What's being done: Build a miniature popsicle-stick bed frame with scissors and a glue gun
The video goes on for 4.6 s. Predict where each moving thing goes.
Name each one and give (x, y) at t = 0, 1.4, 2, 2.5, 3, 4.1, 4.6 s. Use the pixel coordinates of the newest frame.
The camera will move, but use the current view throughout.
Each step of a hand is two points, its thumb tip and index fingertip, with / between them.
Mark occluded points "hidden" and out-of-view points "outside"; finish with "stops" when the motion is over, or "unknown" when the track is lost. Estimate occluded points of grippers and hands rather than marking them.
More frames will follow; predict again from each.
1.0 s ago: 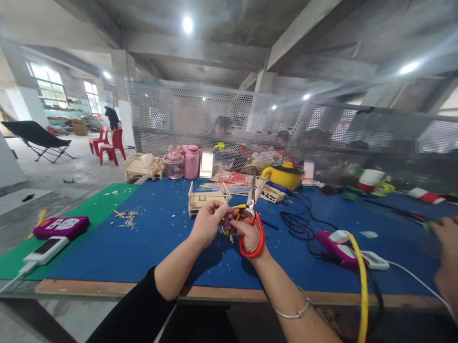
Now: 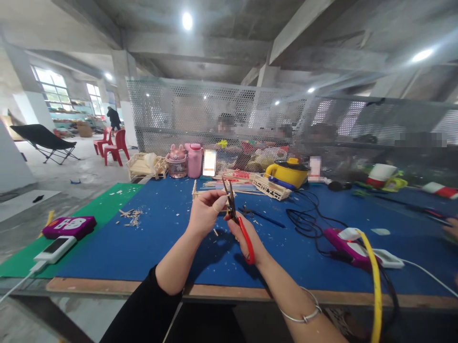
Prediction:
red and yellow handled scissors: (235, 217) (236, 217) (236, 217) (235, 216) (271, 211) (265, 206) (265, 206)
short wooden stick piece: (228, 197) (229, 199) (229, 199) (229, 200) (204, 192) (228, 220) (213, 204)
left hand: (229, 196)/(226, 196) (230, 199)/(228, 200) (231, 201)/(228, 200) (230, 201)/(229, 200) (204, 193)/(204, 194) (228, 213)/(220, 218) (184, 184)/(185, 189)
right hand: (227, 219)/(225, 221) (232, 219)/(222, 217) (232, 220)/(222, 217) (229, 217)/(228, 231) (263, 209)/(274, 214) (225, 221)/(224, 224) (213, 205)/(211, 204)

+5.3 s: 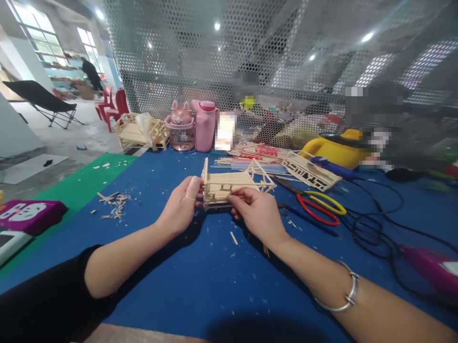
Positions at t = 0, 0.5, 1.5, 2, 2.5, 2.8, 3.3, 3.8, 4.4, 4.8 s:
left hand: (200, 175)/(208, 188) (202, 177)/(208, 188) (202, 178)/(209, 188) (201, 177)/(208, 188) (202, 178)/(209, 188) (202, 178)/(209, 188) (203, 177)/(210, 188) (224, 171)/(224, 162) (227, 202)/(238, 177) (227, 193)/(235, 179)

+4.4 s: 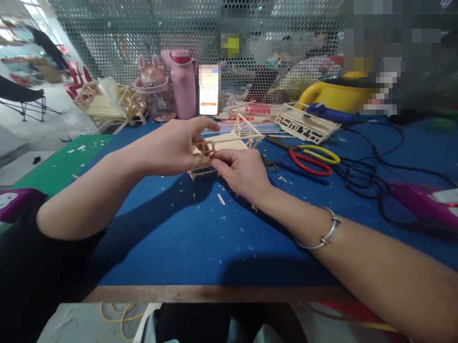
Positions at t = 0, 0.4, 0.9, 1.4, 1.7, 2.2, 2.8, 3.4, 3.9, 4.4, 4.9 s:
short wooden stick piece: (212, 158) (211, 159) (215, 158) (211, 158) (221, 160) (230, 191) hidden hidden hidden hidden hidden
blue hot glue gun: (331, 114) (331, 114) (331, 114) (331, 114) (331, 114) (331, 114) (331, 114) (334, 101) (301, 149) (264, 156) (259, 157)
left hand: (209, 161)/(220, 132) (208, 152)/(216, 135) (214, 155)/(218, 130) (211, 155)/(220, 131) (218, 163)/(224, 131) (218, 181)/(215, 174) (217, 174)/(219, 185) (175, 139)/(179, 137) (177, 139)/(180, 137) (182, 144)/(188, 141) (181, 144)/(187, 141)
right hand: (212, 159)/(209, 165) (211, 161)/(209, 163) (222, 166)/(215, 159) (212, 160)/(208, 162) (226, 165)/(224, 170) (239, 199)/(238, 200) (260, 148)/(258, 157) (324, 98)/(330, 113) (288, 159)/(273, 151) (262, 166)/(252, 163) (256, 167)/(248, 162)

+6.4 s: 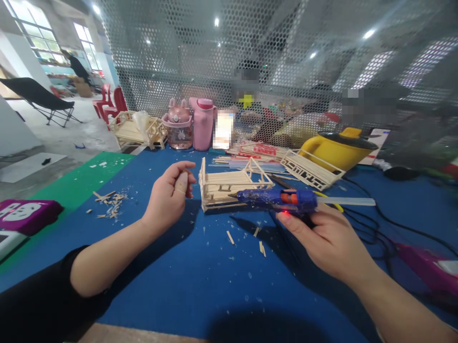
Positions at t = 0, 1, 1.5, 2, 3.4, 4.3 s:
miniature popsicle-stick bed frame: (231, 187) (237, 192) (238, 201) (234, 203) stops
blue hot glue gun: (281, 198) (317, 198) (326, 220) (311, 216) (307, 214) (316, 215)
left hand: (189, 174)/(194, 168) (212, 163)/(204, 183) (213, 161)/(203, 187) (214, 163)/(203, 189) stops
right hand: (279, 213)/(269, 207) (304, 213)/(287, 205) (302, 228)/(299, 202) (292, 226)/(284, 199) (291, 224)/(285, 199) (295, 225)/(291, 200)

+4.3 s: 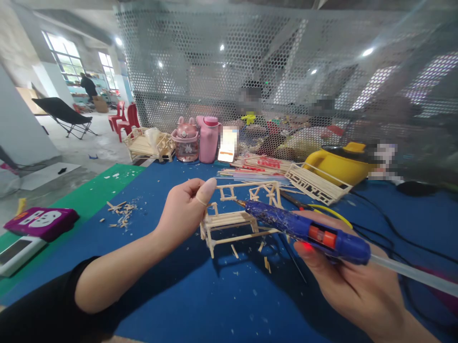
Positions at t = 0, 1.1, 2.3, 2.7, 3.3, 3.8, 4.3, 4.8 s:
short wooden stick piece: hidden hidden hidden hidden hidden (252, 249) (246, 255) (247, 227)
miniature popsicle-stick bed frame: (236, 219) (236, 220) (241, 206) (249, 210) (250, 209) (250, 209) (250, 209) (245, 210)
blue hot glue gun: (312, 232) (309, 232) (354, 233) (348, 170) (324, 174) (336, 181) stops
left hand: (216, 180)/(205, 203) (216, 183)/(206, 204) (219, 198)/(214, 204) (215, 199)/(221, 194) (215, 216)/(223, 194) (247, 251)/(252, 247) (247, 256)/(237, 252) (214, 203)/(219, 191)
right hand: (295, 241)/(290, 216) (293, 243)/(285, 216) (327, 234)/(322, 217) (344, 176)/(349, 179) (327, 173)/(336, 163) (256, 252)/(244, 243) (243, 257)/(238, 249) (246, 229)/(245, 228)

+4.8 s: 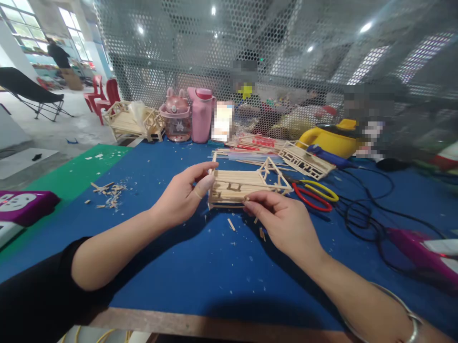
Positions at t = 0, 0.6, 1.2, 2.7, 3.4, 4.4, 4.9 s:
short wooden stick piece: (245, 199) (241, 195) (235, 195) hidden hidden hidden hidden
miniature popsicle-stick bed frame: (243, 184) (245, 184) (244, 184) (246, 186) (250, 166) (255, 188) (259, 195)
left hand: (212, 176)/(216, 165) (216, 180)/(219, 168) (216, 180)/(219, 168) (222, 183)/(225, 167) (223, 153)/(218, 167) (261, 141)/(259, 172) (272, 200)/(276, 200)
right hand: (245, 202)/(243, 201) (240, 195)/(238, 197) (235, 196)/(233, 198) (257, 199)/(256, 201) (300, 171)/(298, 174) (276, 156)/(284, 170) (277, 159)/(284, 176)

